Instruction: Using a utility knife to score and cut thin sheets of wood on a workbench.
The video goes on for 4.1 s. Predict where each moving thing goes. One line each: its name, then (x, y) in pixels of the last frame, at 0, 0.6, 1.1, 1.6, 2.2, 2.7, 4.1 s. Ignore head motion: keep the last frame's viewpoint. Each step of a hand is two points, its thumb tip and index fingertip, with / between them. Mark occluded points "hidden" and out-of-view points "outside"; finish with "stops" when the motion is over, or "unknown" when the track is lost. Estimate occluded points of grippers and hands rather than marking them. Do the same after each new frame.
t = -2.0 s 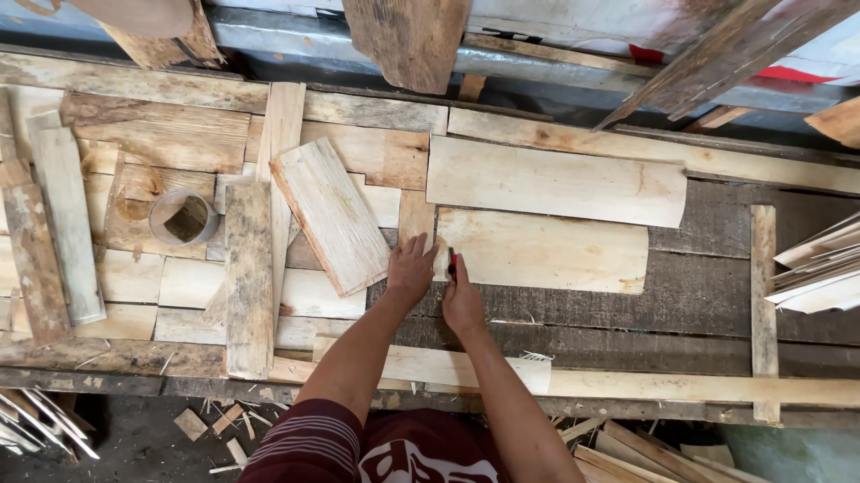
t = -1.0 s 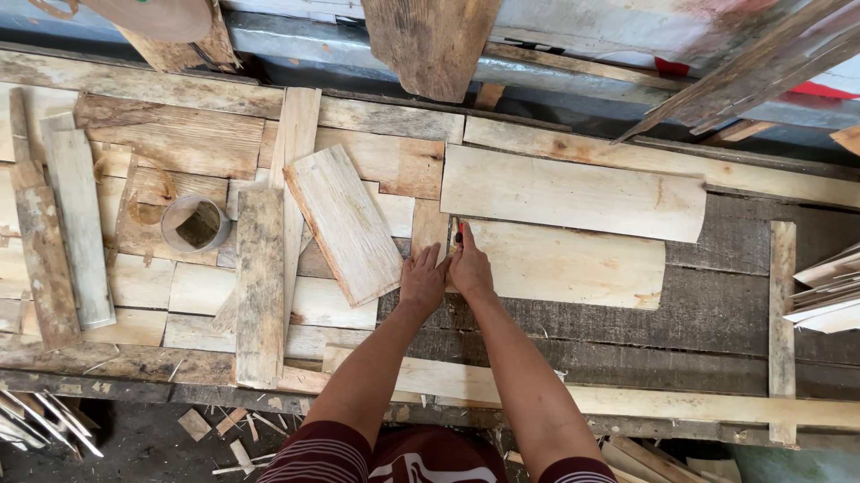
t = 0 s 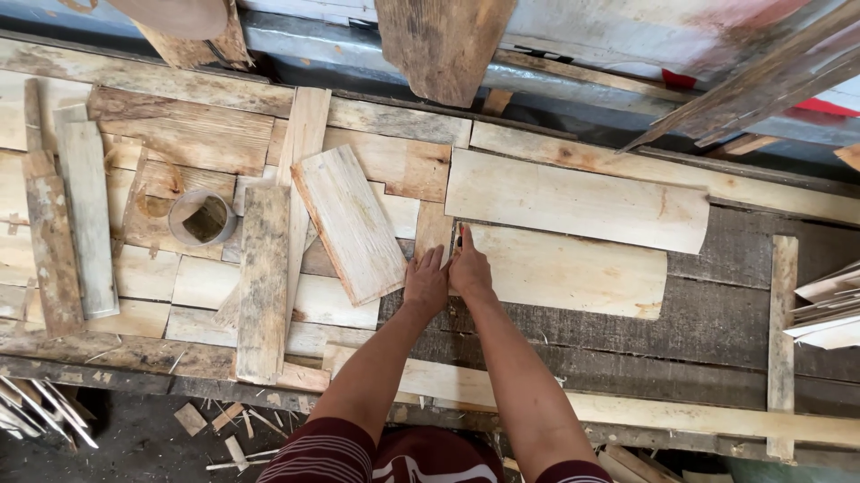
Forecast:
red utility knife: (458, 239) (457, 248) (458, 257) (457, 264) (458, 276) (458, 293) (463, 283)
right hand: (454, 255)/(469, 224) (454, 258)/(468, 234) (454, 263)/(467, 242) (456, 272)/(468, 250) (458, 286)/(467, 261) (456, 308)/(466, 278) (464, 301)/(472, 268)

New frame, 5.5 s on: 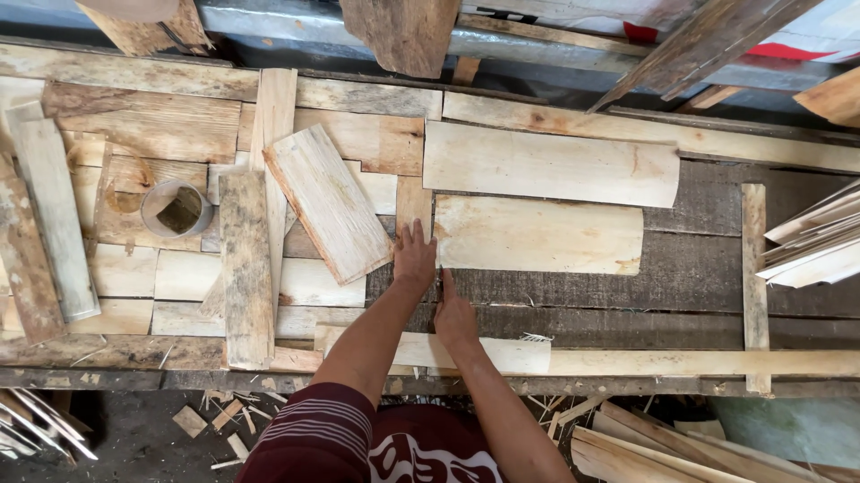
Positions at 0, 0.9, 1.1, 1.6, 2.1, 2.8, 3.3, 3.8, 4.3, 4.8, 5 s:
red utility knife: (442, 282) (446, 256) (445, 259) (446, 281) (446, 283) (485, 256) (489, 253) (480, 255) (478, 255) (473, 255) (468, 253)
left hand: (429, 262)/(432, 238) (431, 262)/(436, 238) (431, 260)/(436, 237) (432, 259)/(437, 239) (432, 262)/(436, 243) (449, 274)/(434, 254) (451, 268)/(436, 258) (450, 255)/(434, 258) (446, 254)/(436, 259) (442, 261)/(444, 246) (440, 270)/(447, 247)
right hand: (440, 303)/(450, 268) (447, 274)/(453, 242) (444, 275)/(452, 245) (445, 303)/(455, 268) (444, 307)/(455, 272) (484, 271)/(490, 247) (493, 265)/(490, 246) (486, 268)/(484, 249) (484, 271)/(481, 251) (479, 274)/(480, 245) (473, 270)/(473, 242)

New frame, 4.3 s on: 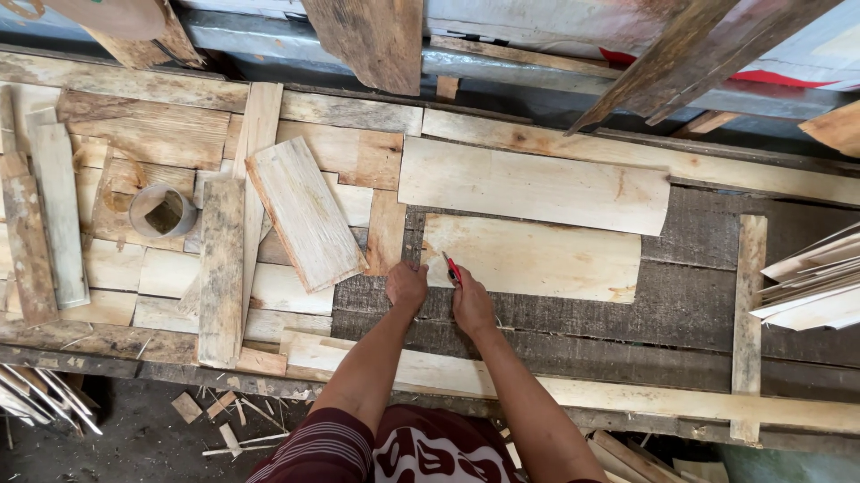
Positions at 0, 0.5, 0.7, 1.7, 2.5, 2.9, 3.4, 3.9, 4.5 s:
red utility knife: (453, 270) (448, 269) (443, 268) (436, 272) (433, 284) (437, 299) (437, 267) (435, 271) (435, 299)
left hand: (426, 267)/(417, 271) (419, 274)/(423, 258) stops
right hand: (458, 286)/(456, 266) (453, 289)/(457, 260) (446, 285)/(449, 257) (438, 289)/(445, 259) (436, 302)/(442, 270) (440, 318)/(443, 287) (437, 282)/(444, 254) (437, 285)/(442, 258) (434, 319)/(440, 289)

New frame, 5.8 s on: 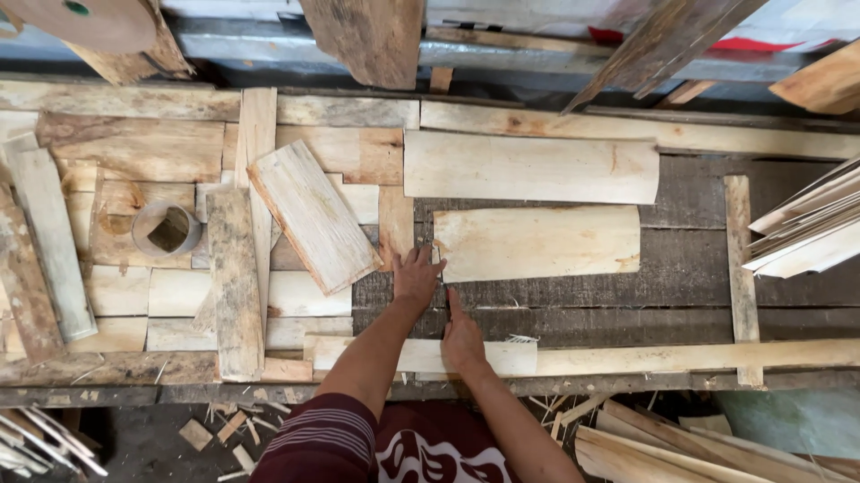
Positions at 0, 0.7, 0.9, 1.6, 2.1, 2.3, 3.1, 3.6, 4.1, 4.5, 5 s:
red utility knife: (447, 299) (464, 270) (458, 247) (453, 237) (454, 244) (453, 244) (452, 249) (448, 245) (450, 252) (452, 263) (454, 252)
left hand: (435, 280)/(444, 258) (436, 267)/(439, 250) (433, 252)/(434, 237) (435, 233)/(441, 207) (427, 242)/(444, 224) (429, 239)/(443, 224) (432, 246)/(445, 227) (439, 241)/(443, 224) (437, 239)/(441, 224) (438, 238)/(442, 224) (441, 245)/(440, 219)
right hand: (449, 325)/(455, 287) (465, 292)/(472, 259) (460, 266)/(466, 233) (457, 254)/(460, 226) (458, 264)/(462, 233) (455, 265)/(460, 232) (454, 268)/(459, 236) (452, 267)/(456, 233) (451, 272)/(457, 238) (453, 286)/(459, 250) (457, 273)/(462, 239)

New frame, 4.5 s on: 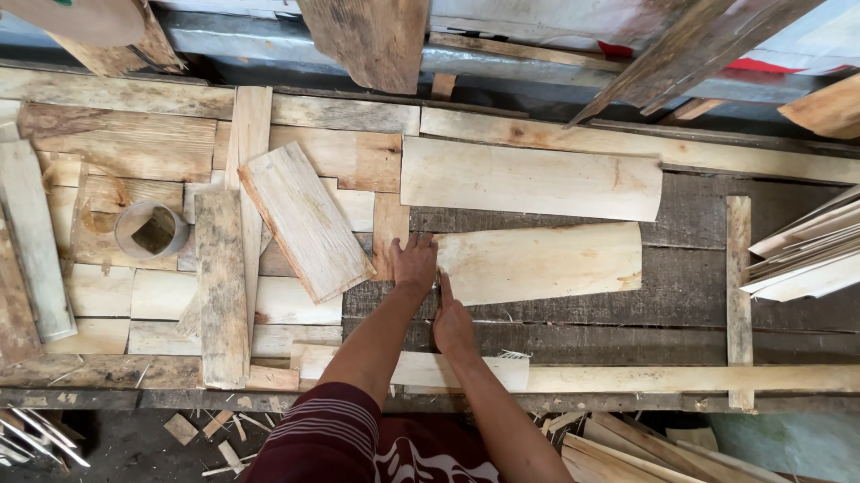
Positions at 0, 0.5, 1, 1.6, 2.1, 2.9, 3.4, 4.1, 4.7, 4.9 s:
red utility knife: (441, 284) (443, 275) (442, 258) (442, 257) (443, 257) (439, 260) (441, 266) (440, 274) (441, 288) (444, 294)
right hand: (442, 308)/(449, 272) (446, 297)/(453, 262) (446, 278)/(450, 244) (445, 279)/(450, 244) (445, 278)/(449, 245) (443, 280)/(444, 246) (441, 282)/(445, 252) (441, 292)/(445, 262) (442, 309)/(447, 274) (445, 314)/(451, 279)

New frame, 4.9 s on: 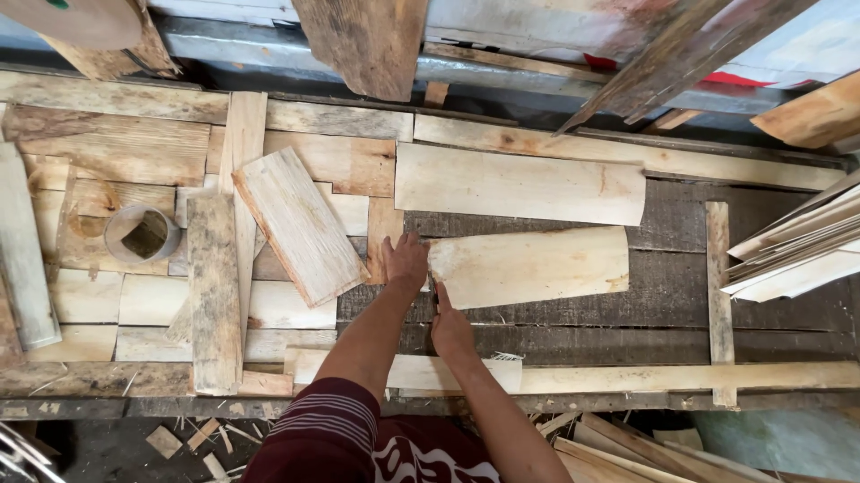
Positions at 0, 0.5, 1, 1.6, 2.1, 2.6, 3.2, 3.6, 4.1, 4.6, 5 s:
red utility knife: (437, 295) (455, 283) (459, 277) (456, 275) (458, 272) (442, 266) (443, 264) (439, 261) (439, 264) (440, 272) (446, 283)
left hand: (418, 257)/(425, 244) (427, 262)/(419, 254) (433, 260)/(423, 260) (426, 254)/(413, 248) (428, 257)/(424, 255) (433, 235)/(434, 227) (444, 248)/(448, 193) (444, 253)/(449, 199) (439, 249)/(447, 197) (437, 246)/(447, 197) (442, 253)/(448, 198)
right hand: (438, 315)/(444, 281) (457, 299)/(461, 273) (461, 293)/(464, 268) (457, 291)/(463, 266) (459, 288)/(465, 264) (447, 284)/(452, 252) (445, 284)/(451, 251) (440, 286)/(449, 250) (440, 287)/(448, 252) (441, 295)/(449, 259) (450, 302)/(455, 270)

